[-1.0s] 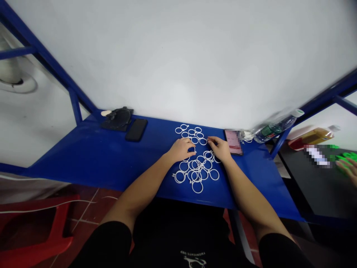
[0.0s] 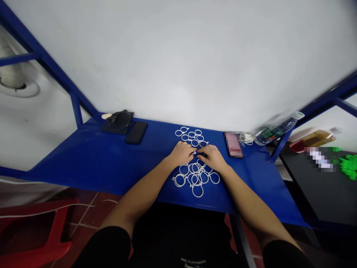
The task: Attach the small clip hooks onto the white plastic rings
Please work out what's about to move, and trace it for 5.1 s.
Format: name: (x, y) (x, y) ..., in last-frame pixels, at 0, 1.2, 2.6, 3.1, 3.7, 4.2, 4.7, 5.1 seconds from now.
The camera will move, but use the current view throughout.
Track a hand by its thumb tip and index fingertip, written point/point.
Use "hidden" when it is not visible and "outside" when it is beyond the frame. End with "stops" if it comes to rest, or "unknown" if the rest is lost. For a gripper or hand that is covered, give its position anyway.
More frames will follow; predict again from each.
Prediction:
white plastic ring: (195, 153) (200, 150) (181, 138) stops
white plastic ring: hidden hidden (204, 155) (197, 153) (198, 153) (200, 153) (180, 141) (177, 140)
left hand: (193, 153)/(196, 152) (197, 150)/(199, 147) (186, 143)/(186, 139) (200, 158)/(202, 150) (199, 155)/(200, 151) (201, 153)/(199, 153) (183, 143)/(185, 141) (185, 155)/(180, 154)
right hand: (198, 156)/(197, 153) (200, 150)/(198, 148) (207, 152)/(205, 152) (204, 153)/(201, 153) (201, 152)/(200, 153) (201, 152)/(200, 154) (198, 154)/(197, 153) (197, 156)/(195, 152)

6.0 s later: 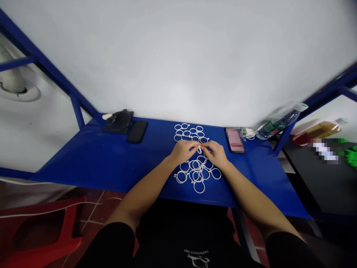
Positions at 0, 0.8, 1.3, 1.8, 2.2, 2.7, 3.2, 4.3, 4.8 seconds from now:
white plastic ring: (199, 150) (199, 151) (188, 141) stops
white plastic ring: hidden hidden hidden hidden (201, 155) (202, 150) (202, 144) (208, 145) (205, 147)
left hand: (198, 146)/(200, 145) (197, 147)/(197, 148) (189, 144)/(192, 142) (188, 145)/(189, 142) (197, 149)/(196, 146) (198, 153)/(201, 145) (198, 154)/(200, 143) (201, 159)/(196, 157) (201, 148)/(200, 146)
right hand: (201, 147)/(200, 148) (200, 148)/(201, 148) (196, 155)/(196, 151) (200, 152)/(197, 150) (202, 152)/(201, 153) (204, 145)/(202, 145) (204, 146)/(201, 146) (212, 138)/(212, 137) (205, 144)/(204, 143)

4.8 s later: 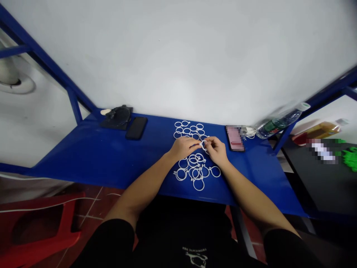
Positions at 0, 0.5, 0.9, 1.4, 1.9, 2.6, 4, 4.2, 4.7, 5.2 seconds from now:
white plastic ring: (205, 145) (201, 146) (201, 142) (202, 142) (197, 142) (196, 142) hidden hidden hidden (195, 142)
white plastic ring: hidden hidden hidden hidden (209, 151) (207, 147) (202, 146) (202, 146) (204, 142) (206, 147)
left hand: (202, 145)/(200, 143) (199, 145)/(201, 145) (200, 144)/(202, 144) (200, 143)/(203, 143) (193, 145)/(194, 145) (194, 143)/(195, 142) (200, 145)/(202, 144) (200, 145)/(201, 146) (199, 144)/(200, 141) (201, 155)/(200, 151)
right hand: (205, 141)/(204, 141) (203, 144)/(201, 142) (203, 145)/(200, 144) (203, 143)/(203, 145) (214, 144)/(213, 145) (208, 144)/(208, 145) (200, 148)/(200, 147) (201, 148)/(200, 148) (207, 142)/(208, 146) (207, 142)/(209, 146)

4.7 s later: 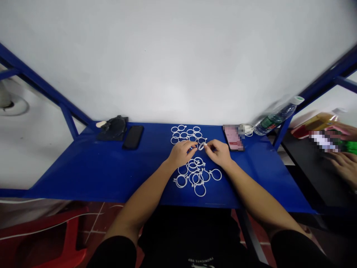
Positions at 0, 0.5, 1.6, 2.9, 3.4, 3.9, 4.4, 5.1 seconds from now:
white plastic ring: hidden hidden (219, 159) hidden (209, 141) stops
white plastic ring: (198, 162) (198, 162) (198, 157) (199, 158) (196, 153) (198, 147) (210, 142) (210, 141)
left hand: (196, 148)/(198, 145) (200, 158)/(199, 155) (200, 159)/(199, 155) (202, 159)/(203, 157) (198, 153)/(202, 150) (198, 150)/(200, 145) (196, 151)/(197, 148) (196, 158)/(194, 157)
right hand: (205, 146)/(207, 149) (205, 145)/(208, 149) (212, 154)/(216, 154) (211, 141)/(208, 140) (205, 147)/(202, 145) (202, 150)/(198, 149) (213, 143)/(211, 142) (207, 150)/(208, 148)

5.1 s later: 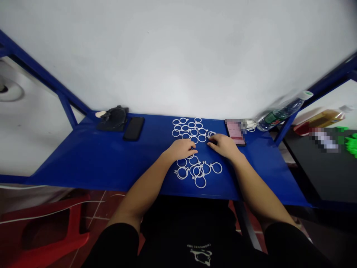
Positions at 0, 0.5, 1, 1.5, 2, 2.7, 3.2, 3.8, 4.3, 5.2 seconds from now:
white plastic ring: (211, 135) (211, 125) stops
white plastic ring: (213, 135) (215, 122) stops
white plastic ring: (190, 156) (190, 154) (198, 143) (199, 145) (201, 144) (213, 134) (215, 128) stops
white plastic ring: (182, 162) (182, 162) (182, 162) (182, 162) (182, 162) (182, 162) (182, 161) (193, 150) (198, 146) (199, 147)
left hand: (197, 151)/(195, 150) (190, 150)/(194, 150) (198, 142)/(199, 138) (198, 142)/(201, 140) (200, 141)/(201, 141) (197, 142)/(199, 138) (185, 158)/(183, 151) (193, 143)/(196, 144) (199, 141)/(199, 142) (200, 144)/(204, 145)
right hand: (209, 144)/(209, 142) (206, 143)/(205, 141) (201, 145)/(199, 143) (201, 144)/(200, 141) (204, 142)/(203, 142) (215, 134)/(211, 132) (211, 137)/(211, 133) (198, 149)/(195, 145) (201, 145)/(201, 145) (203, 145)/(204, 149)

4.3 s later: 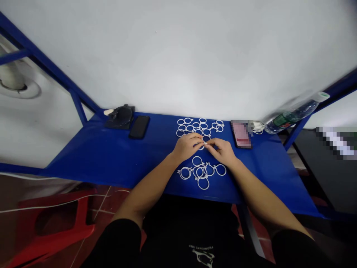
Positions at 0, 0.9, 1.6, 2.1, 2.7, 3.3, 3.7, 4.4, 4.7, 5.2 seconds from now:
white plastic ring: (201, 147) (202, 148) (220, 135) (219, 136) (219, 136) (219, 136) (219, 136) (219, 136) hidden hidden
white plastic ring: (197, 161) (197, 161) (198, 160) (200, 142) (203, 146) (202, 151) (209, 142) (217, 131) stops
white plastic ring: (185, 172) (185, 172) (185, 172) (185, 172) (185, 172) (185, 172) (185, 172) (191, 158) (195, 150) (201, 146)
white plastic ring: (186, 174) (186, 174) (186, 174) (186, 174) (186, 174) (186, 174) (186, 174) (190, 161) stops
left hand: (203, 142)/(203, 142) (204, 145)/(207, 146) (196, 154)/(196, 156) (198, 139)/(198, 139) (206, 147)/(206, 143) (209, 147)/(204, 148) (203, 148)/(201, 144) (194, 156)/(190, 156) (197, 145)/(195, 148) (202, 142)/(204, 143)
right hand: (205, 145)/(205, 146) (206, 146)/(208, 150) (223, 130)/(222, 133) (204, 147)/(205, 140) (208, 147)/(204, 145) (207, 147)/(205, 147) (215, 139)/(214, 141) (223, 132)/(219, 131) (215, 136)/(212, 135) (205, 144)/(204, 143)

